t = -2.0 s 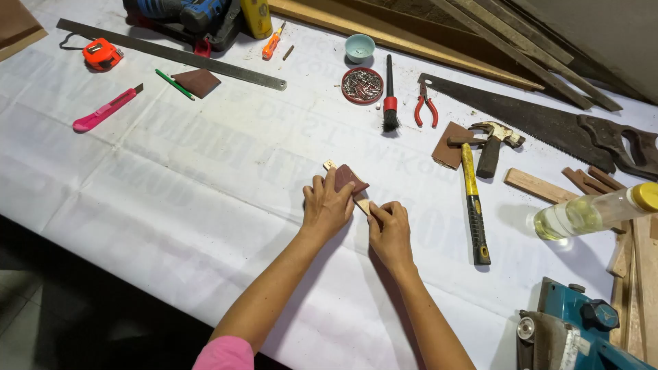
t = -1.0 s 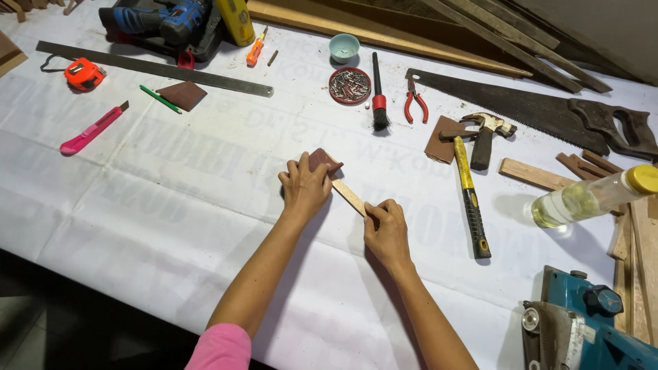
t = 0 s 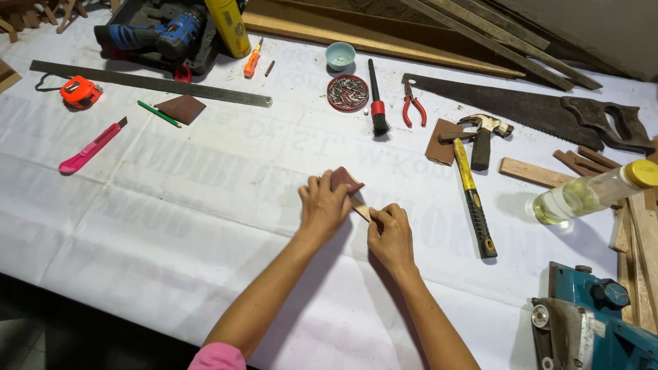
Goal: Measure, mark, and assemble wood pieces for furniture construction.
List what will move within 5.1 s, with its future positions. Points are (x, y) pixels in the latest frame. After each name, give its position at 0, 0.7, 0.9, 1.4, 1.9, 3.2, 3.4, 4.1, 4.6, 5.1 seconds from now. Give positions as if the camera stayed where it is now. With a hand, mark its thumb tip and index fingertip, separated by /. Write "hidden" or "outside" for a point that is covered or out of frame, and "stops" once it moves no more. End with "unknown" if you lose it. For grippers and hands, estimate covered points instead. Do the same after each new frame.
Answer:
sandpaper-wrapped sanding block: (344, 182) (336, 175) (360, 197) (322, 166) (335, 182) (345, 187) (326, 171) (354, 194) (339, 186) (317, 178)
short wooden strip: (355, 201) (355, 200) (352, 199) (350, 199) (350, 202) (350, 201) (347, 198) (339, 194) (346, 199) (343, 198)
left hand: (348, 200)/(345, 195) (341, 193)/(338, 190) (360, 216)/(360, 208) (324, 179)/(326, 172) (336, 200)/(335, 190) (345, 207)/(343, 195) (330, 188)/(327, 178) (353, 213)/(351, 202) (340, 202)/(336, 197) (320, 196)/(316, 190)

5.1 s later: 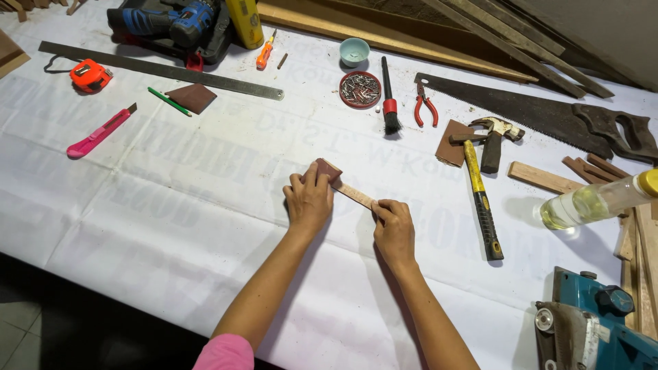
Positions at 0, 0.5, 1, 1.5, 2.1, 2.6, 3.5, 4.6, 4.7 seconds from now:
sandpaper-wrapped sanding block: (326, 172) (360, 191) (336, 173) (326, 168) (349, 181) (357, 187) (334, 178) (343, 209) (344, 210)
left hand: (328, 190)/(324, 184) (360, 210)/(356, 205) (338, 189)/(335, 186) (327, 184)/(324, 181) (349, 201)/(347, 196) (354, 203)/(349, 198) (337, 197)/(334, 194) (333, 230)/(340, 189) (335, 227)/(340, 194)
right hand: (378, 213)/(373, 204) (380, 214)/(376, 205) (379, 212)/(375, 203) (379, 212)/(375, 203) (379, 211)/(376, 203) (379, 215)/(373, 202) (381, 213)/(373, 207) (365, 207)/(367, 197) (363, 206)/(364, 196)

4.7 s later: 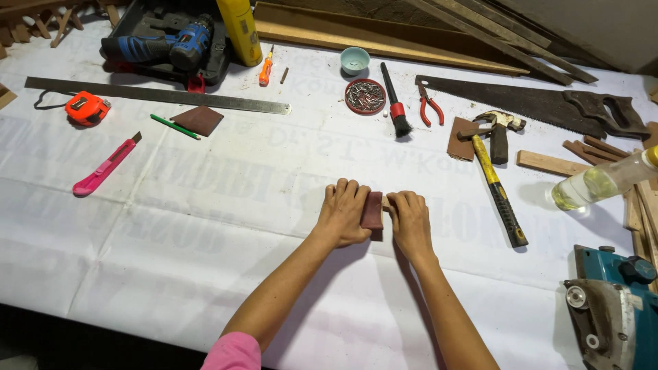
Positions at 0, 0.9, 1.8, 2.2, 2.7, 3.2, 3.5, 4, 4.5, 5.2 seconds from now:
sandpaper-wrapped sanding block: (370, 212) (292, 228) (135, 216) (86, 210) (6, 182) outside outside outside outside (111, 118)
short wooden strip: (385, 202) (292, 216) (108, 202) (54, 192) outside outside outside outside outside outside
left hand: (364, 230)/(364, 197) (289, 248)/(277, 216) (132, 234)/(98, 204) (78, 226)/(40, 196) (6, 191)/outside outside outside outside outside (96, 129)/(77, 93)
right hand: (389, 206)/(389, 197) (316, 218)/(290, 207) (149, 197)/(106, 193) (93, 183)/(46, 184) (6, 153)/outside outside outside outside outside (113, 111)/(105, 89)

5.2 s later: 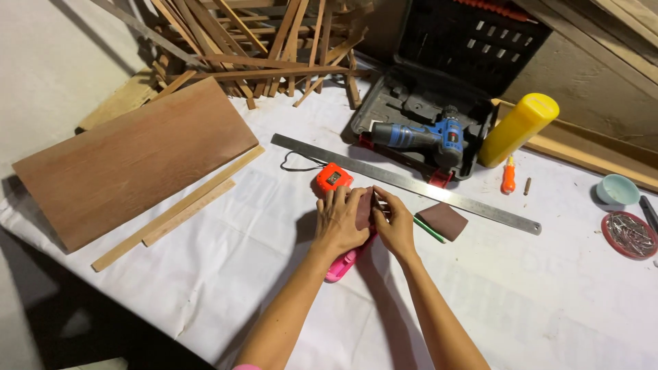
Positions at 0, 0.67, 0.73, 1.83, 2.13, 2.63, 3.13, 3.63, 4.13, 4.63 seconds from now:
rectangular brown wooden board: (139, 161) (139, 161) (139, 161) (139, 161) (139, 161) (139, 161) (151, 155) (141, 154) (141, 159) (145, 159)
left hand: (365, 229)/(363, 192) (374, 228)/(373, 190) (373, 229)/(374, 191) (251, 219)/(236, 204) (199, 199)/(181, 185) (143, 157)/(123, 140) (141, 123)/(122, 111) (147, 123)/(131, 123) (141, 115)/(128, 128) (132, 110)/(123, 122)
right hand: (375, 208)/(375, 186) (381, 205)/(383, 189) (381, 206)/(382, 189) (263, 211)/(257, 192) (227, 182)/(223, 161) (203, 166)/(206, 142) (194, 188)/(199, 142) (197, 174)/(230, 126) (231, 155)/(279, 146) (249, 154)/(281, 141)

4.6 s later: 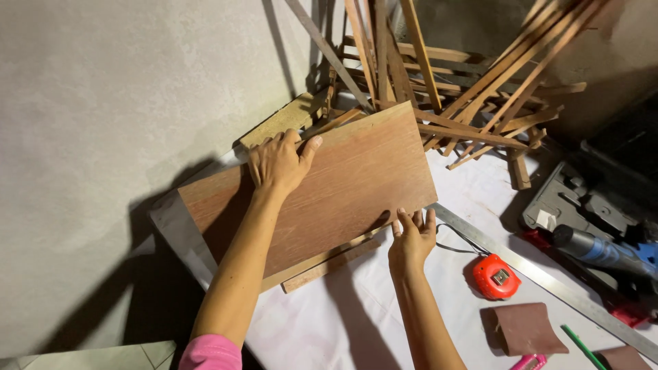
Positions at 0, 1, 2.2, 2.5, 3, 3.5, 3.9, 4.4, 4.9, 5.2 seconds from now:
rectangular brown wooden board: (314, 191) (485, 308) outside outside outside outside outside outside outside outside
left hand: (320, 140)/(299, 143) (534, 259)/(500, 250) outside outside outside outside outside outside outside outside
right hand: (402, 213)/(431, 207) outside outside outside outside outside outside outside outside outside

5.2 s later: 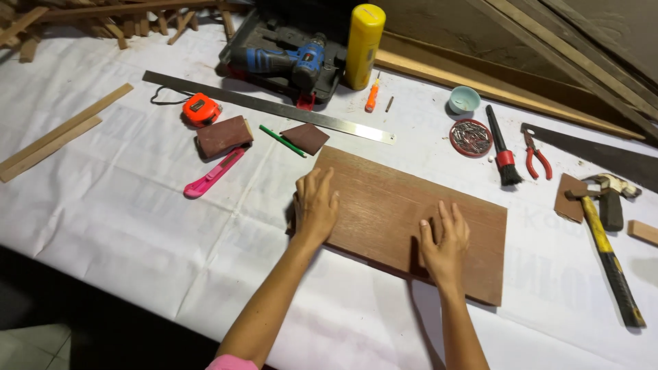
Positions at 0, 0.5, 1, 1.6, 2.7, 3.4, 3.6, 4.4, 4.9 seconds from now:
short wooden strip: (51, 149) (51, 149) (51, 149) (51, 149) (58, 134) (28, 143) stops
long wooden strip: (57, 131) (57, 131) (57, 131) (57, 131) (55, 128) (92, 101) (129, 95) (286, 139) (363, 169)
left hand: (337, 195)/(330, 169) (301, 210)/(297, 193) (195, 176)/(193, 160) (65, 141)/(61, 127) (51, 137)/(50, 130) (88, 113)/(91, 103) (124, 106)/(129, 99) (274, 143)/(286, 134) (349, 169)/(362, 161)
right hand: (421, 222)/(440, 203) (313, 217)/(317, 191) (205, 185)/(198, 158) (82, 139)/(57, 121) (71, 124)/(53, 118) (106, 103)/(85, 90) (136, 100)/(122, 85) (290, 150)/(285, 129) (370, 186)/(368, 161)

